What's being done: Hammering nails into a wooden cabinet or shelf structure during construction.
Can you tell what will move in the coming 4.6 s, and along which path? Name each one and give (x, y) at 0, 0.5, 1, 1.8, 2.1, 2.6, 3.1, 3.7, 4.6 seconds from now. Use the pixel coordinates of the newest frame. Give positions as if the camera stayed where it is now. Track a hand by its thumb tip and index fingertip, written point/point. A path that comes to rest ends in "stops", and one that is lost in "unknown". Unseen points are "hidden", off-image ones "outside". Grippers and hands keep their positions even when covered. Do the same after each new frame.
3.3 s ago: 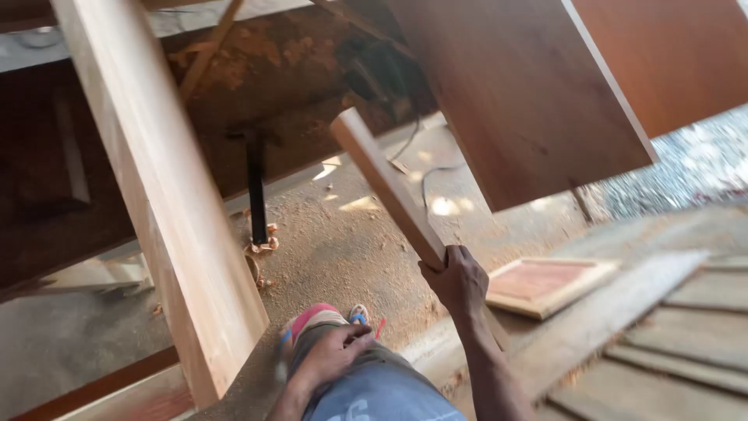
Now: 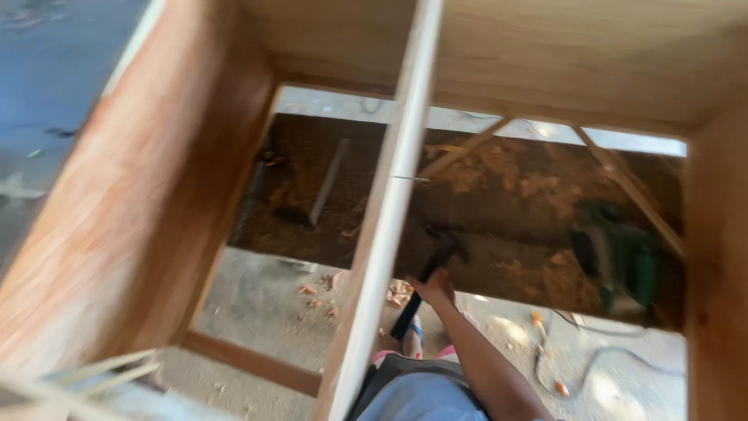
black claw hammer: (428, 278) (450, 275) (442, 265) (456, 273) (443, 272) (446, 275) (450, 280) (504, 244) (505, 236)
wooden strip: hidden hidden hidden (152, 182) (168, 155) (202, 148) (193, 155) (213, 145) (238, 145)
right hand: (410, 275)/(440, 266) (442, 273)/(441, 273) (448, 287)/(448, 277) (445, 299)/(444, 289) (439, 294)/(438, 284) (439, 296)/(437, 285) (445, 298)/(444, 289) (469, 269)/(481, 249) (481, 256)/(487, 241)

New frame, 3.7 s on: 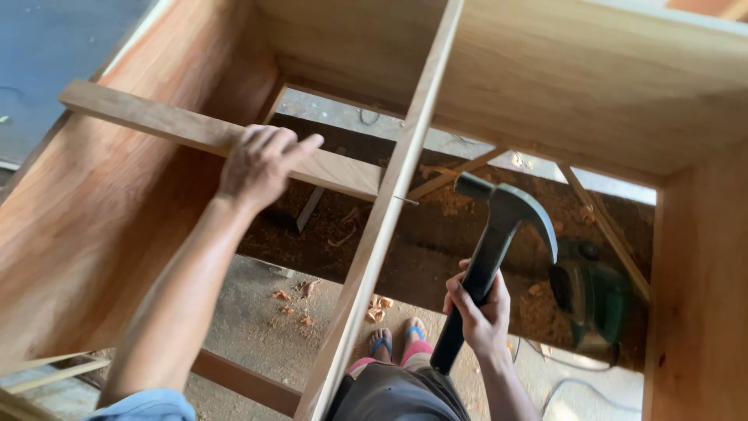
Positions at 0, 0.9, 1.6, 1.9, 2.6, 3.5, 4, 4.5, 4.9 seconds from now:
black claw hammer: (484, 263) (490, 252) (472, 264) (474, 275) (478, 279) (464, 285) (440, 279) stops
wooden strip: (222, 139) (246, 142) (241, 134) (250, 130) (250, 129) (246, 132) (257, 129) stops
left hand: (288, 143)/(318, 140) (340, 167)/(365, 163) (366, 210)/(374, 163) (370, 209)/(375, 161) (377, 211)/(378, 162) (368, 209)/(375, 163) (368, 207)/(375, 161) (364, 205)/(374, 161) (362, 201)/(373, 162)
right hand: (452, 283)/(464, 265) (463, 272)/(469, 259) (454, 289)/(450, 274) (453, 300)/(449, 290) (456, 300)/(451, 290) (440, 302)/(436, 294) (419, 297)/(414, 291) stops

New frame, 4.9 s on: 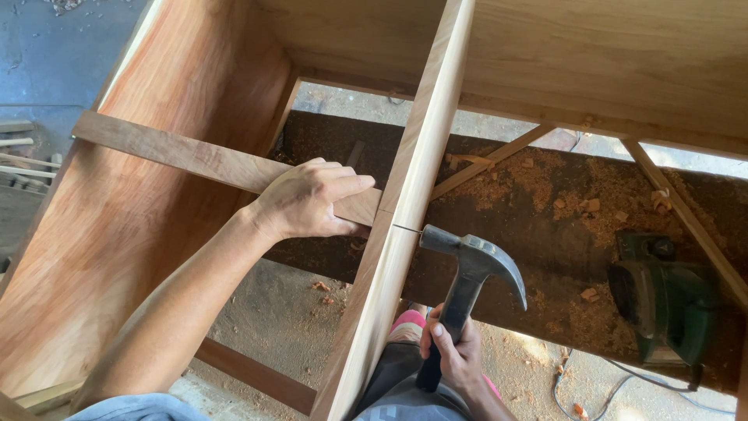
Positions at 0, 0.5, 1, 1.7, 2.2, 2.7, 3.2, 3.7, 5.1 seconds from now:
black claw hammer: (458, 304) (470, 304) (478, 306) (465, 302) (480, 299) (487, 299) (474, 308) (479, 306) (473, 305)
left hand: (360, 231)/(368, 185) (357, 229)/(369, 185) (350, 228)/(365, 186) (339, 216)/(363, 194) (341, 208)/(375, 185) (350, 192)/(372, 191) (347, 194)/(364, 196) (346, 192)/(384, 179) (351, 191)/(384, 179)
right hand: (439, 326)/(435, 317) (443, 323)/(440, 313) (453, 323)/(447, 313) (438, 322)/(433, 321) (448, 322)/(445, 318) (454, 320)/(451, 317) (443, 327)/(442, 326) (448, 327)/(446, 325) (442, 326)/(440, 319)

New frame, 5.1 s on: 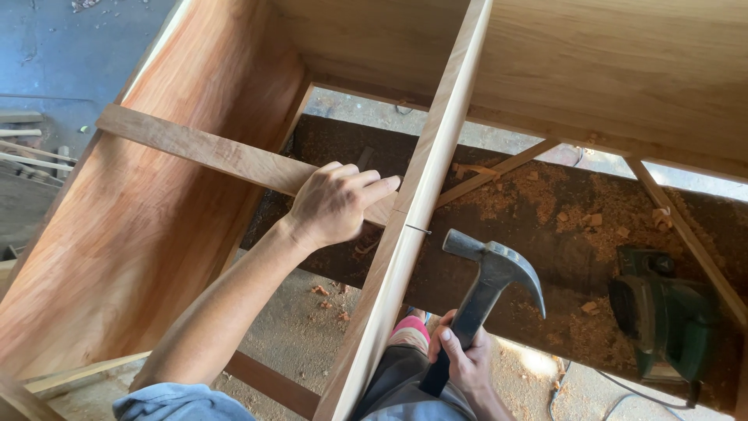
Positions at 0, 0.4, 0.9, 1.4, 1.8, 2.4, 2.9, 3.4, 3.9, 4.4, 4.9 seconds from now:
black claw hammer: (475, 310) (463, 306) (508, 319) (467, 313) (457, 310) (501, 319) (455, 308) (475, 298) (543, 328) (517, 316) (473, 307)
left hand: (362, 192)/(394, 182) (364, 190)/(393, 182) (362, 190)/(393, 181) (361, 190)/(392, 183) (360, 189)/(391, 182) (357, 189)/(390, 181) (362, 188)/(391, 182) (356, 187)/(388, 183) (357, 185)/(389, 185) (350, 205)/(365, 164) (333, 203)/(361, 179)
right hand: (443, 329)/(441, 322) (434, 325)/(433, 321) (462, 331)/(460, 321) (438, 332)/(433, 328) (430, 327)/(427, 324) (456, 329)/(454, 322) (434, 329)/(431, 322) (447, 321)/(441, 320) (474, 328)/(465, 321) (473, 334)/(472, 322) (442, 327)/(439, 323)

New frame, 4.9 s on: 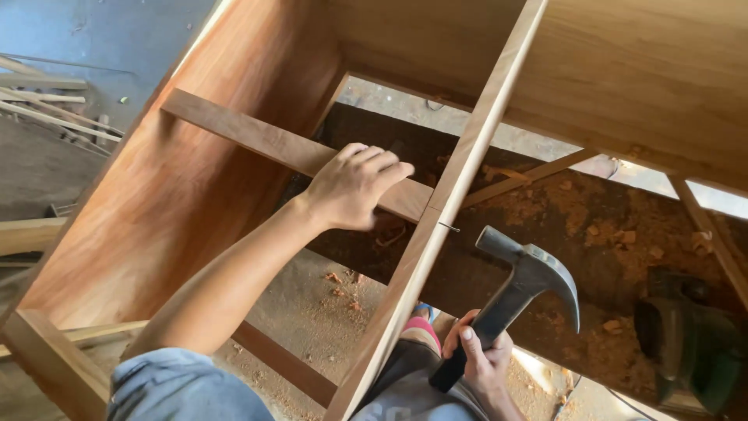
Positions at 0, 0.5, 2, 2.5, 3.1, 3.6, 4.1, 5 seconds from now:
black claw hammer: (499, 313) (499, 319) (547, 327) (591, 365) (470, 312) (565, 335) (591, 360) (572, 342)
wooden strip: (294, 152) (296, 148) (310, 138) (309, 148) (304, 157) (300, 140) (308, 143) (310, 143)
left hand: (371, 192)/(403, 172) (381, 171)/(394, 172) (386, 165)/(388, 170) (389, 164)/(388, 172) (380, 161)/(381, 172) (379, 160)/(381, 170) (383, 162)/(388, 171) (381, 163)/(389, 168)
right hand: (466, 329)/(462, 325) (458, 329)/(456, 324) (493, 334)/(483, 326) (515, 345)/(499, 332) (451, 320)/(446, 323) (518, 337)/(504, 326) (513, 341)/(496, 338) (524, 331)/(521, 323)

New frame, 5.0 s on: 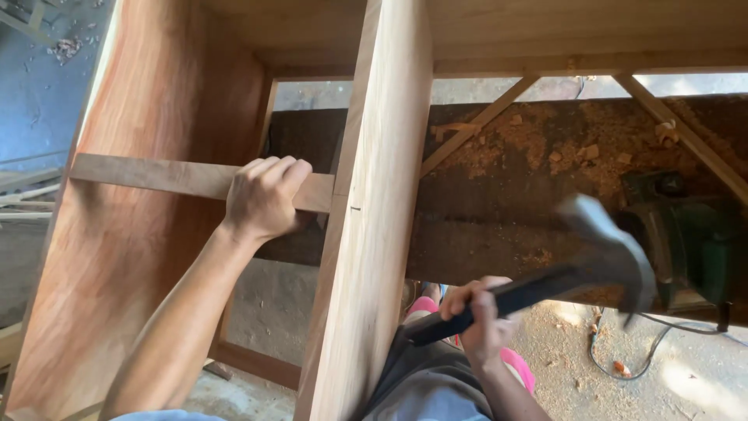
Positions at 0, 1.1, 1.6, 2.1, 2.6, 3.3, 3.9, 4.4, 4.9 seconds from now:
black claw hammer: (532, 290) (424, 256) (442, 307) (532, 324) (554, 322) (464, 287) (576, 326) (474, 292) (404, 288)
wooden strip: (203, 180) (186, 188) (198, 199) (205, 193) (209, 193) (205, 189) (207, 195) (205, 189) (202, 189)
right hand: (483, 293)/(480, 285) (427, 284)/(437, 261) (408, 346)/(417, 328) (444, 342)/(448, 326) (454, 332)/(459, 314) (427, 337)/(430, 316) (470, 331)/(471, 319) (435, 332)/(438, 320) (407, 321)/(412, 310)

